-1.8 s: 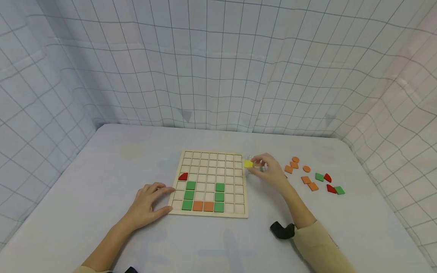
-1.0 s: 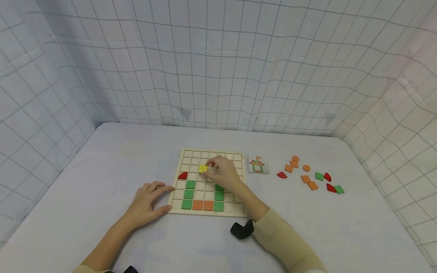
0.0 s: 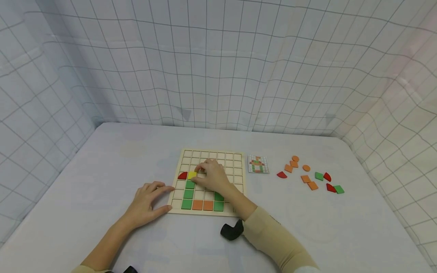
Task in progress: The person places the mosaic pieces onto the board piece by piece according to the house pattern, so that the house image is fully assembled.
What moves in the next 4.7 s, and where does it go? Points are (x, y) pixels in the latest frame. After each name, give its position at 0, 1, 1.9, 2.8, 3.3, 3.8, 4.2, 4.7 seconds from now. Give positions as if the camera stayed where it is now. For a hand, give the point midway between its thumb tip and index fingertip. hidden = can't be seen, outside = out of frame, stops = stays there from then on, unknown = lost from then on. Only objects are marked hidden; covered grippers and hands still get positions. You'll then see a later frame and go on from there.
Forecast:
orange square tile: (288, 168) (288, 168) (288, 168) (288, 168) (288, 168) (273, 157) (248, 158) (217, 164)
right hand: (187, 176) (210, 160) (277, 157) (285, 169) (284, 169) (269, 160) (244, 160) (213, 166)

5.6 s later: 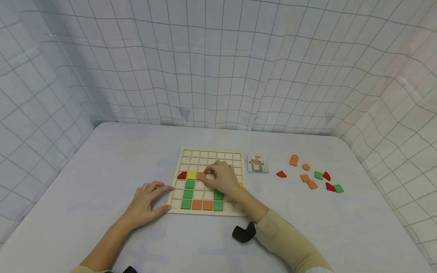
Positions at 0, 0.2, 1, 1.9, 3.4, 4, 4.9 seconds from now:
orange square tile: (312, 184) (312, 184) (312, 184) hidden (311, 184) (293, 170) (238, 164)
right hand: (196, 176) (196, 177) (214, 163) (285, 163) (307, 186) (289, 171) (233, 166)

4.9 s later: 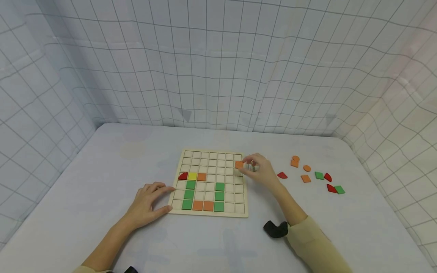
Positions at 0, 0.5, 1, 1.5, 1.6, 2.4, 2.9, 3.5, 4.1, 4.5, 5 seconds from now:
orange square tile: (239, 165) (217, 173) (211, 177) stops
orange square tile: (306, 179) (306, 179) (306, 179) (306, 179) (306, 179) (306, 179) (306, 179) (306, 179) (306, 179) (304, 175) (281, 167)
right hand: (234, 167) (212, 174) (206, 178) (206, 178) (206, 178) (242, 161) (280, 163) (300, 175) (300, 179) (299, 176) (275, 169)

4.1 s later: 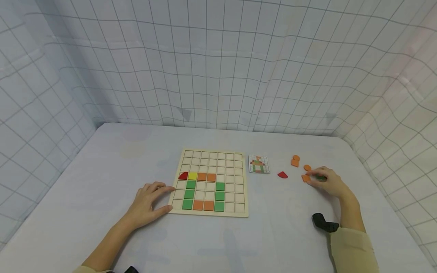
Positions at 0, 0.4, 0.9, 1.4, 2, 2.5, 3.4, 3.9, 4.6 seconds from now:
orange square tile: (306, 178) (304, 175) (282, 166) (253, 164) (227, 173) (221, 178) stops
right hand: (300, 178) (299, 175) (276, 168) (246, 166) (221, 174) (215, 178) (218, 174) (262, 159) (319, 167)

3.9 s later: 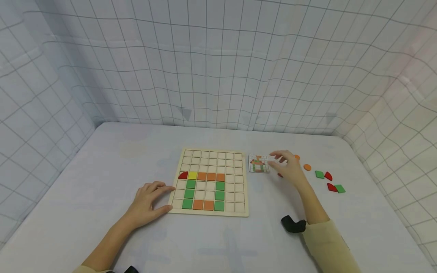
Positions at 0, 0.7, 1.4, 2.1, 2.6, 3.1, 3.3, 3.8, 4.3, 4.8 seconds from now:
red quarter-circle tile: (328, 176) (328, 176) (328, 175) (329, 169) (299, 158) (266, 159) (256, 161) (237, 169) (231, 175) (230, 177)
right hand: (262, 159) (319, 167) (320, 174) (320, 168) (290, 158) (257, 159) (247, 161) (228, 171) (221, 177) (220, 178)

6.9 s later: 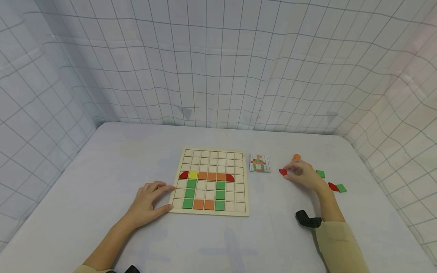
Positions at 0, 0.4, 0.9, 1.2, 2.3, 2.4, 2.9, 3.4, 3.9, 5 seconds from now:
red quarter-circle tile: (283, 172) (283, 172) (281, 173) (281, 172) (224, 163) (218, 164) (200, 164) (195, 167) stops
right hand: (277, 174) (276, 172) (275, 173) (275, 172) (219, 165) (213, 164) (194, 165) (189, 167) (189, 167) (205, 159)

